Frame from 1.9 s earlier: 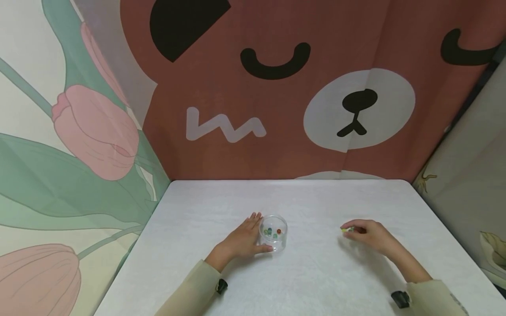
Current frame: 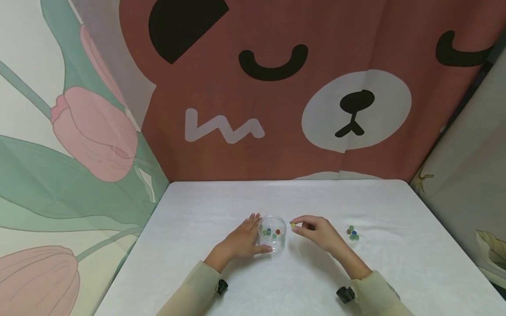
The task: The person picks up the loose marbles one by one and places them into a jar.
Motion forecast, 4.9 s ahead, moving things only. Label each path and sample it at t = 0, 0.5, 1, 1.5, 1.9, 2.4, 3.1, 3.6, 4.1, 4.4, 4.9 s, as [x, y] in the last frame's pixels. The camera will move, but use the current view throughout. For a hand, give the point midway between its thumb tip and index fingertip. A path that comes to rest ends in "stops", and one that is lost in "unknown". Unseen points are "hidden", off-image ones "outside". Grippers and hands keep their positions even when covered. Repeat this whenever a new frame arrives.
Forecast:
yellow-green glass marble: [293, 226] [284, 223] [279, 225] [276, 225] hidden hidden hidden hidden hidden hidden hidden
right hand: [294, 228] [285, 226] [280, 228] [277, 227] [277, 224] [282, 223] [299, 220] [312, 222] [325, 225] [335, 226] [346, 228]

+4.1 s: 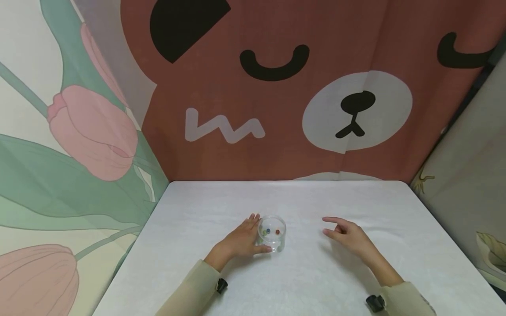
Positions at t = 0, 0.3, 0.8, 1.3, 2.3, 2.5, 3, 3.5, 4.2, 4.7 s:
pale clear glass marble: [356, 238] [356, 238] [356, 238] [356, 238] [356, 238] [354, 237] [356, 237] [356, 234] [345, 231] [332, 229]
right hand: [326, 226] [335, 227] [346, 229] [352, 232] [357, 235] [357, 235] [360, 236] [359, 234] [346, 232] [334, 230]

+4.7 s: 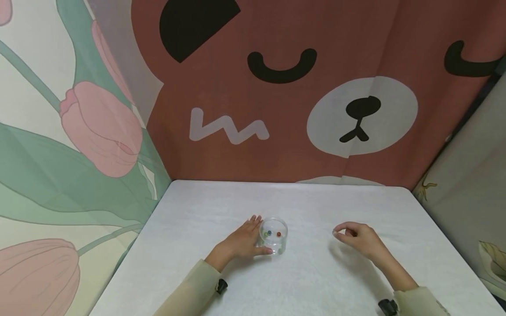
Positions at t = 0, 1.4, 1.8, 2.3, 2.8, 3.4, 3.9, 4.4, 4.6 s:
pale clear glass marble: [335, 233] [293, 230] [285, 232] [280, 234] [278, 233] hidden hidden hidden hidden
right hand: [336, 234] [295, 232] [287, 233] [283, 235] [280, 234] [279, 230] [282, 229] [291, 229] [295, 229]

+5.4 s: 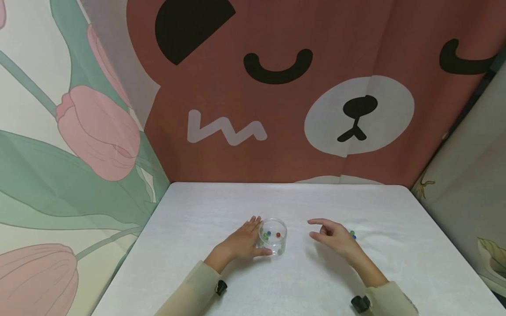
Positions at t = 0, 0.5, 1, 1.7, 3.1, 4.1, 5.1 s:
right hand: [312, 230] [321, 228] [333, 230] [354, 228] [355, 236] [356, 237] [355, 231]

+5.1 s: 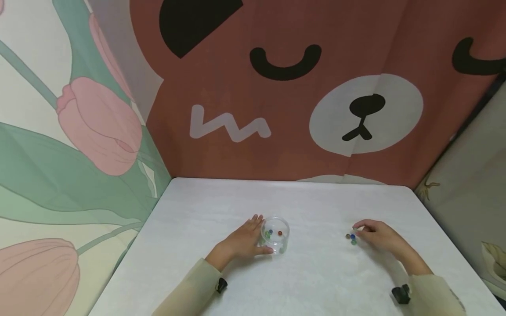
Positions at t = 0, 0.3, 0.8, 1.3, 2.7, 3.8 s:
green glass marble: [355, 230] [351, 230] [343, 227] [336, 227] [302, 225] [282, 228]
right hand: [357, 232] [353, 231] [344, 229] [337, 228] [303, 228] [284, 230]

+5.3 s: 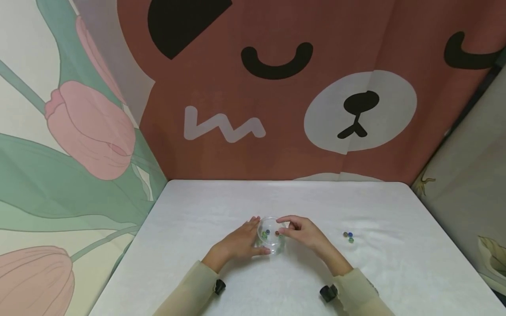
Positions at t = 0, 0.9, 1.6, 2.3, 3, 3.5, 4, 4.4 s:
right hand: [281, 227] [300, 226] [323, 227] [346, 228] [357, 234] [355, 235] stops

